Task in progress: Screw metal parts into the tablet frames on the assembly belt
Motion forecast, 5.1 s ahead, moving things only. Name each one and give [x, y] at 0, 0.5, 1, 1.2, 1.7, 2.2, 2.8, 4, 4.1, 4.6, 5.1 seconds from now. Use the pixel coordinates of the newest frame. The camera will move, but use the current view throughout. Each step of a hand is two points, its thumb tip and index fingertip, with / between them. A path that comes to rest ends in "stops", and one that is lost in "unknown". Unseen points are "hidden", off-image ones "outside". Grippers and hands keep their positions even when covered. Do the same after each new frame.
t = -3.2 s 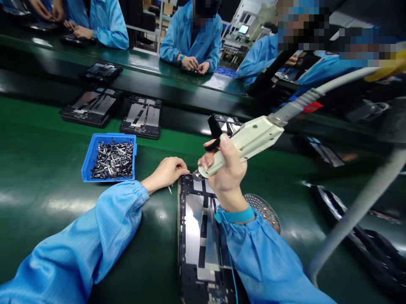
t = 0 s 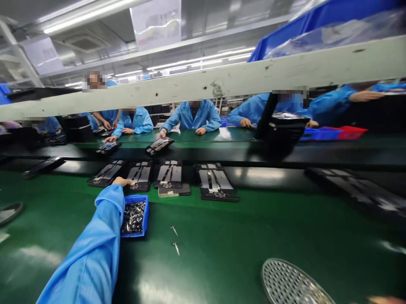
cream electric screwdriver: hidden outside outside outside [393, 289] [384, 287] outside outside outside outside [374, 293]
black tablet frame with silver panels: hidden hidden [209, 276] [217, 293] [220, 295] stops
small metal strip part: [174, 230] [174, 230] [174, 230] [174, 230] [176, 228] [178, 226] [180, 234] outside outside [200, 229] [192, 218]

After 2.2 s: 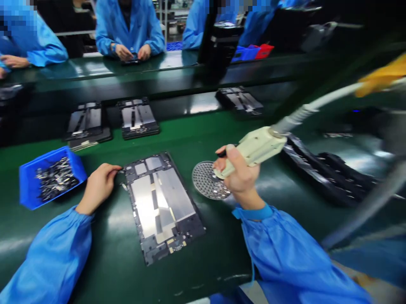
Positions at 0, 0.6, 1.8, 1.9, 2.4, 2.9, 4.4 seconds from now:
cream electric screwdriver: [252, 150] [226, 215] [208, 268] [267, 196] [258, 156] [247, 156] [119, 132]
small metal strip part: [121, 171] [126, 177] [181, 200] [178, 202] [135, 166] [129, 158] [130, 168]
left hand: [116, 171]/[121, 170] [122, 177]/[122, 176] [176, 202]/[175, 204] [174, 201]/[174, 203] [134, 169]/[131, 167] [127, 163]/[123, 160] [130, 168]/[129, 170]
right hand: [226, 147]/[221, 155] [220, 222]/[191, 205] [209, 252]/[193, 235] [265, 194]/[232, 182] [231, 153]/[226, 170] [224, 155]/[222, 176] [96, 134]/[108, 144]

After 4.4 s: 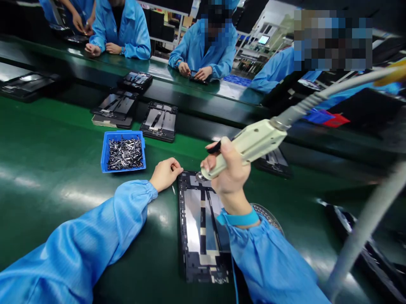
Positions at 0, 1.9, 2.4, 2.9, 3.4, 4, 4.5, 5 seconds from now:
cream electric screwdriver: [246, 147] hidden hidden [395, 252] outside [364, 237] [360, 236] outside
black tablet frame with silver panels: [204, 226] [203, 135] [200, 126] stops
black tablet frame with silver panels: hidden [142, 115] hidden hidden hidden [216, 226] stops
small metal strip part: [173, 189] [173, 189] [173, 189] [173, 189] [173, 189] [171, 183] [168, 183] [173, 180]
left hand: [181, 170]/[180, 172] [192, 154]/[192, 146] unknown

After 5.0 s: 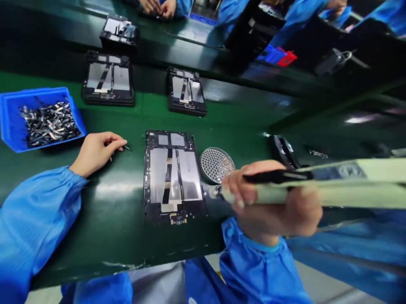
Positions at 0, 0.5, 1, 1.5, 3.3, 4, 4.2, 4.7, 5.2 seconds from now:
cream electric screwdriver: [317, 186] [236, 218] [319, 187] [392, 159] [275, 150] [309, 159] [293, 154] [235, 106] [168, 82]
small metal strip part: [127, 148] [130, 149] hidden hidden [122, 135] [147, 132] [149, 132] stops
right hand: [307, 185]/[252, 172] [217, 233]/[185, 211] unknown

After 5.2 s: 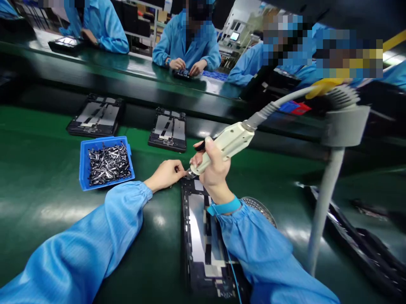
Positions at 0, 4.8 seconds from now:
cream electric screwdriver: [224, 147] [298, 180]
left hand: [185, 173]/[181, 176] [166, 198]/[146, 180]
right hand: [205, 139]/[196, 147] [322, 187]/[313, 195]

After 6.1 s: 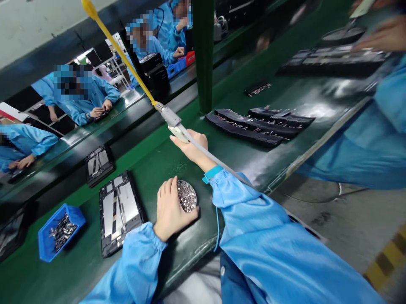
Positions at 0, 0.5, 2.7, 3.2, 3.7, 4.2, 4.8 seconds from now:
cream electric screwdriver: [180, 133] [165, 152] stops
left hand: [195, 202]/[177, 175] [181, 204]/[176, 186] unknown
right hand: [172, 138]/[179, 141] [175, 157]/[179, 154] unknown

